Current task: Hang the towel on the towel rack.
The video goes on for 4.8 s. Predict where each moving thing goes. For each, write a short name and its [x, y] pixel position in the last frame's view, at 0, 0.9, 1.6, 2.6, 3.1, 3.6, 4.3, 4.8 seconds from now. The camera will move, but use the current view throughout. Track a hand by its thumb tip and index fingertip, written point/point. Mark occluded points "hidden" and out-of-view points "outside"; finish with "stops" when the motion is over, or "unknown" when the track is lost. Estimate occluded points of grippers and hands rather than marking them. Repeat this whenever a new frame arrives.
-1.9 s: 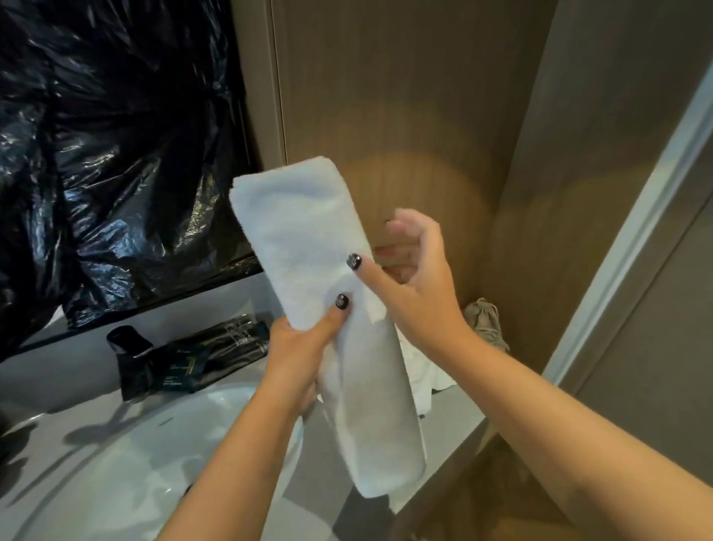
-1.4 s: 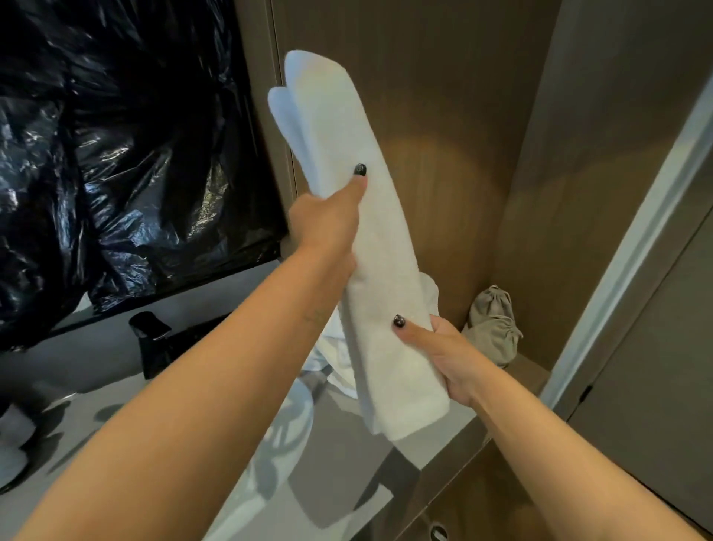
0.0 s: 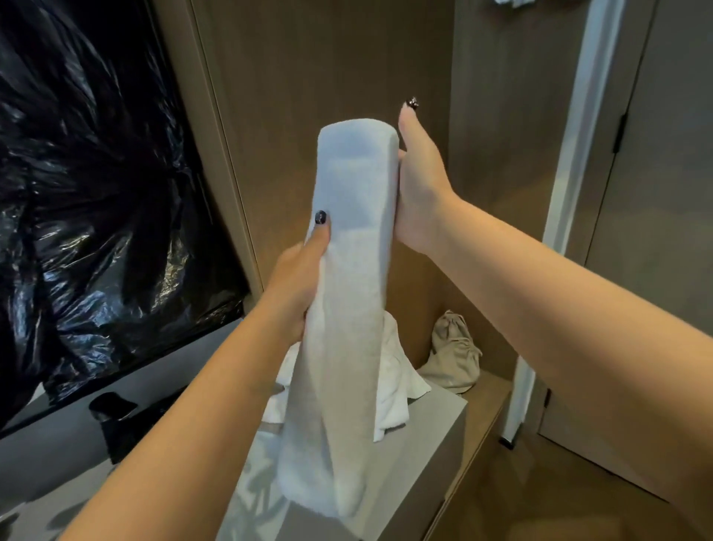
folded white towel: [343, 318] [581, 129] outside outside outside outside outside outside
left hand: [329, 213]/[347, 243] outside outside outside outside outside outside outside
right hand: [404, 112]/[342, 148] [626, 51]/[614, 53] outside outside outside outside outside outside

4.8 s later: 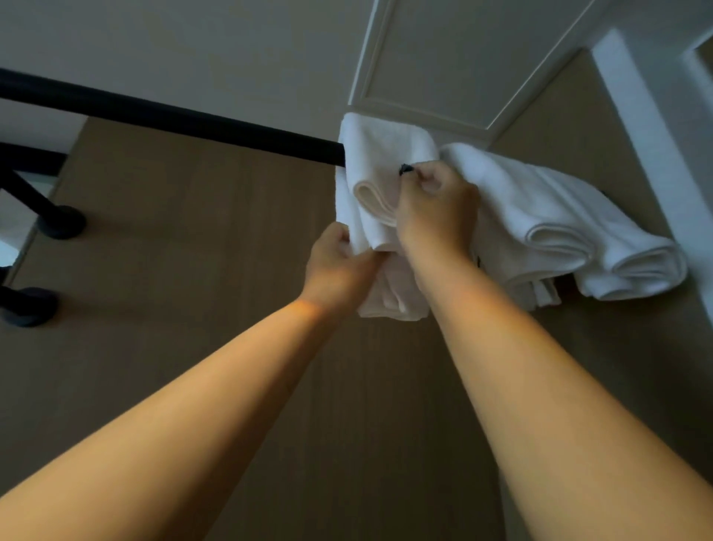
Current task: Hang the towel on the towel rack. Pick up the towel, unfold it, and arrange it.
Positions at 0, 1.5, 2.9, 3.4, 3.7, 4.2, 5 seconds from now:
folded white towel: [377, 206] [388, 199] [428, 213] [442, 216] [457, 214] [470, 210] [449, 132]
left hand: [389, 242]/[366, 248] [373, 162]/[362, 193] [434, 227]/[395, 220] [457, 232]/[410, 222] [463, 245]/[421, 230] [422, 227]/[353, 203] [158, 387]/[157, 278]
right hand: [409, 165]/[399, 171] [386, 174]/[371, 191] [441, 136]/[445, 160] [474, 145]/[477, 181] [489, 148]/[496, 182] [484, 182]/[480, 154] [335, 361]/[375, 247]

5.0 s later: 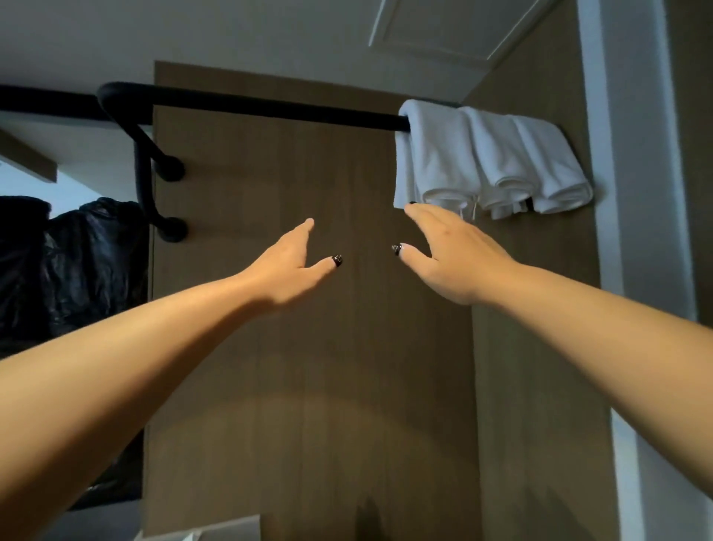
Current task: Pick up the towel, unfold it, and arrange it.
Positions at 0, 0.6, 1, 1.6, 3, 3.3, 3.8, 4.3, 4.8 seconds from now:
white hand towel: hidden outside outside outside outside [184, 536] outside outside outside
left hand: [334, 257]/[309, 216] [304, 445]/[290, 360] outside outside outside outside outside [179, 434]/[176, 418] outside
right hand: [399, 244]/[408, 201] [411, 399]/[416, 334] outside outside outside [211, 533]/[206, 515] outside/[225, 535] outside outside

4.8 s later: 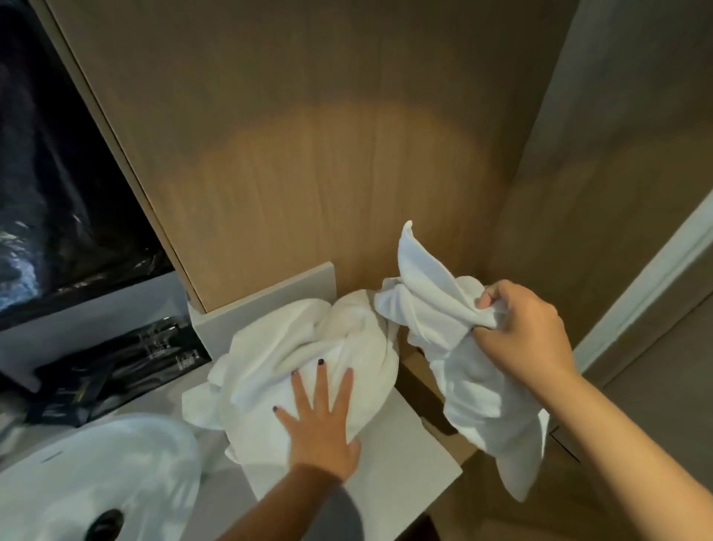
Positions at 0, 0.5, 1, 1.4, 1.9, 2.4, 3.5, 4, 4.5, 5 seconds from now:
white hand towel: [468, 357] [475, 372] [392, 477] outside outside outside hidden hidden hidden hidden
crumpled white towel: [301, 379] [298, 376] [281, 462] stops
left hand: [367, 427]/[339, 368] [366, 371]/[336, 318] [301, 347]/[307, 339] [216, 442]/[215, 393] outside outside unknown
right hand: [472, 326]/[479, 312] [469, 351]/[465, 327] [435, 387]/[416, 360] [367, 525]/[371, 481] outside outside unknown

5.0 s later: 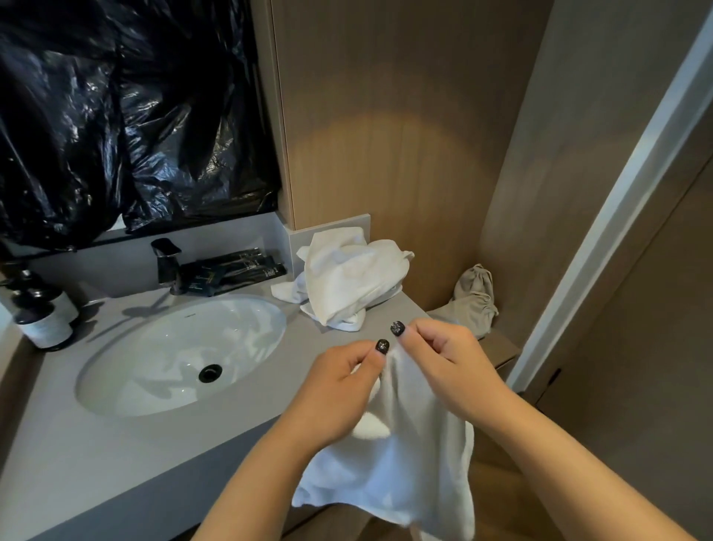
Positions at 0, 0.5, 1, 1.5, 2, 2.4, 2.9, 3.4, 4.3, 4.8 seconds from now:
white hand towel: [401, 452] [407, 465] [425, 477] [412, 445] [446, 492] [416, 448] [382, 440] [373, 465] [370, 461] [365, 449]
left hand: [384, 350]/[382, 380] [392, 357]/[390, 374] [408, 397]/[416, 372] [347, 363]/[352, 377] [437, 391]/[434, 404] [328, 358]/[332, 373] [325, 365]/[294, 361] [353, 364]/[350, 360] [358, 352]/[363, 341] [351, 353]/[337, 337]
right hand: [398, 327]/[424, 362] [425, 349]/[449, 383] [419, 349]/[449, 387] [487, 346]/[515, 388] [426, 357]/[455, 388] [456, 384]/[484, 398] [464, 365]/[449, 364] [391, 390]/[401, 403] [365, 355]/[372, 373] [371, 352]/[383, 331]

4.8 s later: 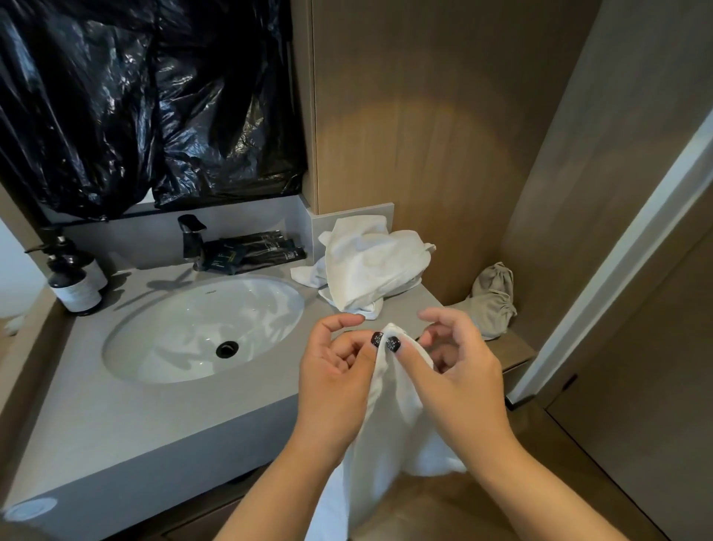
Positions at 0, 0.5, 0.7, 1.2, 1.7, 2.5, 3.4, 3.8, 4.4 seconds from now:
white hand towel: [384, 435] [373, 433] [382, 402] [425, 386] [442, 383] [440, 389] [370, 286] [378, 277] [379, 284]
left hand: [374, 339]/[361, 321] [359, 346]/[356, 346] [388, 382]/[370, 381] [350, 394]/[359, 399] [331, 319]/[344, 325] [355, 326]/[340, 327] [299, 233]/[298, 230] [352, 235]/[345, 216] [361, 257]/[357, 240]
right hand: [396, 340]/[410, 319] [379, 320]/[383, 332] [389, 284]/[399, 297] [497, 239]/[500, 255] [585, 288]/[586, 268] [573, 331]/[575, 324] [435, 211]/[435, 206] [403, 223]/[404, 208] [375, 249]/[377, 229]

